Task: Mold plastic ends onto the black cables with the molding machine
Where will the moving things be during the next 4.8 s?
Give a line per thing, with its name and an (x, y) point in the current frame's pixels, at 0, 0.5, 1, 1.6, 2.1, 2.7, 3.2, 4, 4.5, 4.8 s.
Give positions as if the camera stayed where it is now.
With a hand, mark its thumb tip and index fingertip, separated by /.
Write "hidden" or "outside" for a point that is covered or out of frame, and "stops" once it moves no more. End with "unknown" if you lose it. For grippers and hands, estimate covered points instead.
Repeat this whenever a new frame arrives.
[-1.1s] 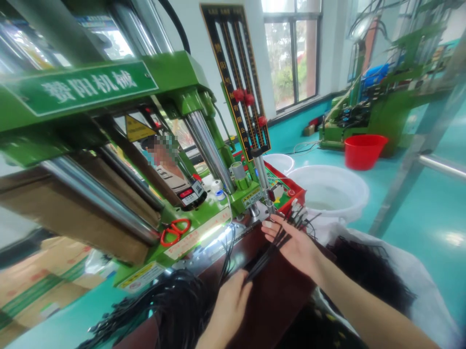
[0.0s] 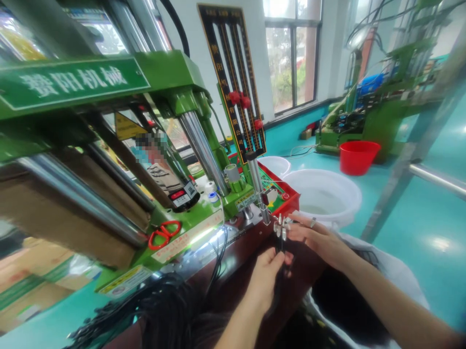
bunch of black cables with bare metal connectors: (277, 281) (274, 254) (287, 297) (283, 314) (271, 315) (275, 332) (277, 335) (277, 338) (277, 340) (273, 334)
left hand: (283, 249)/(285, 257) (281, 244)/(283, 251) (296, 252)/(297, 263) (274, 263)/(278, 274) (259, 256)/(261, 266) (276, 265)/(270, 273) (279, 265)/(274, 274) (271, 260)/(270, 271) (273, 262)/(271, 275) (252, 257)/(255, 267)
right hand: (298, 225)/(289, 215) (300, 212)/(294, 206) (276, 233)/(264, 231) (259, 249)/(248, 251) (251, 233)/(243, 233) (279, 254)/(283, 265) (279, 254)/(274, 256) (281, 257)/(277, 249) (277, 266)/(270, 256) (279, 261)/(272, 253)

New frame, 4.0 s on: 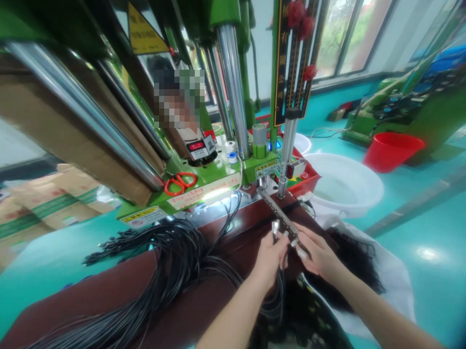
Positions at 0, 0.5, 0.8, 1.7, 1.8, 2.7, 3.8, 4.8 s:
bunch of black cables with bare metal connectors: (278, 296) (278, 297) (274, 291) (277, 294) (277, 294) (274, 293) (271, 295) (261, 296)
metal connector jig bar: (280, 217) (275, 225) (281, 219) (277, 226) (277, 227) (278, 228) (278, 225) (274, 234)
left hand: (287, 233)/(282, 241) (289, 235)/(282, 245) (267, 225)/(267, 234) (282, 231)/(281, 248) (282, 232)/(281, 249) (270, 226)/(272, 242) (249, 224)/(255, 232) (249, 229)/(254, 252)
right hand: (297, 232)/(290, 224) (292, 239)/(282, 228) (295, 235)/(285, 226) (296, 237)/(285, 230) (295, 238)/(284, 231) (296, 238)/(286, 230) (296, 237)/(285, 229) (294, 242)/(283, 235)

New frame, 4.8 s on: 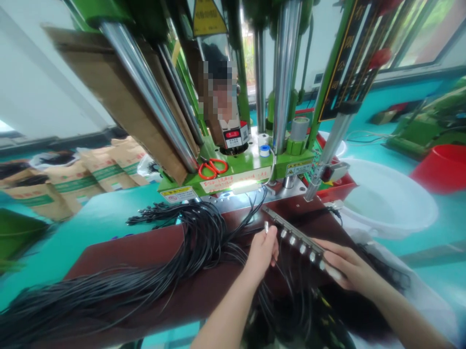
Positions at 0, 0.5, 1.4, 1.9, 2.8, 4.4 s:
bunch of black cables with bare metal connectors: (280, 296) (272, 292) (286, 300) (283, 286) (249, 277) hidden
bunch of black cables with molded ends: (251, 215) (251, 215) (251, 215) (251, 215) (250, 206) (254, 196)
metal connector jig bar: (299, 238) (295, 241) (305, 239) (299, 228) (293, 221) (286, 221)
left hand: (274, 226)/(276, 251) (278, 232)/(277, 254) (279, 256)/(276, 257) (268, 232)/(266, 233) (248, 196)/(244, 195) (255, 181)/(258, 182)
right hand: (322, 251)/(307, 241) (322, 253)/(307, 246) (333, 255)/(314, 242) (316, 236)/(305, 231) (309, 217)/(307, 218) unknown

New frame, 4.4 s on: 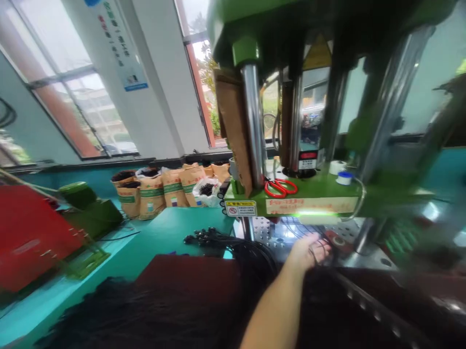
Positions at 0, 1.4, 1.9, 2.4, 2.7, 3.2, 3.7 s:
bunch of black cables with molded ends: (317, 254) (339, 265) (335, 311) (216, 262) (211, 250) (228, 249) hidden
metal connector jig bar: (375, 308) (375, 308) (375, 308) (375, 308) (375, 308) (375, 308) (404, 326)
metal connector jig bar: hidden (312, 237) (310, 241) (335, 255) (349, 266) (345, 267) (359, 272)
left hand: (317, 235)/(320, 237) (331, 239)/(340, 242) (337, 302)/(343, 312) (208, 243)/(208, 254) (205, 233)/(204, 239) (233, 247)/(229, 265) outside

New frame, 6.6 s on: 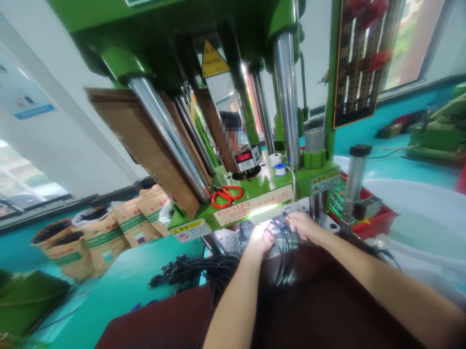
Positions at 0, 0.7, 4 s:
bunch of black cables with bare metal connectors: (282, 257) (283, 271) (286, 256)
metal connector jig bar: (280, 223) (265, 227) hidden
right hand: (286, 220)/(288, 224) (369, 273)/(368, 280) (275, 211)/(274, 210)

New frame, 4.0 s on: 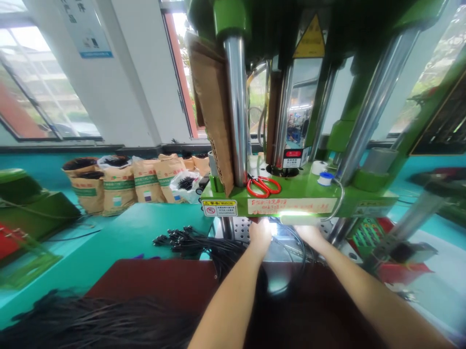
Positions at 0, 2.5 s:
bunch of black cables with bare metal connectors: (291, 267) (280, 274)
right hand: (291, 219)/(291, 217) (272, 221)/(274, 219)

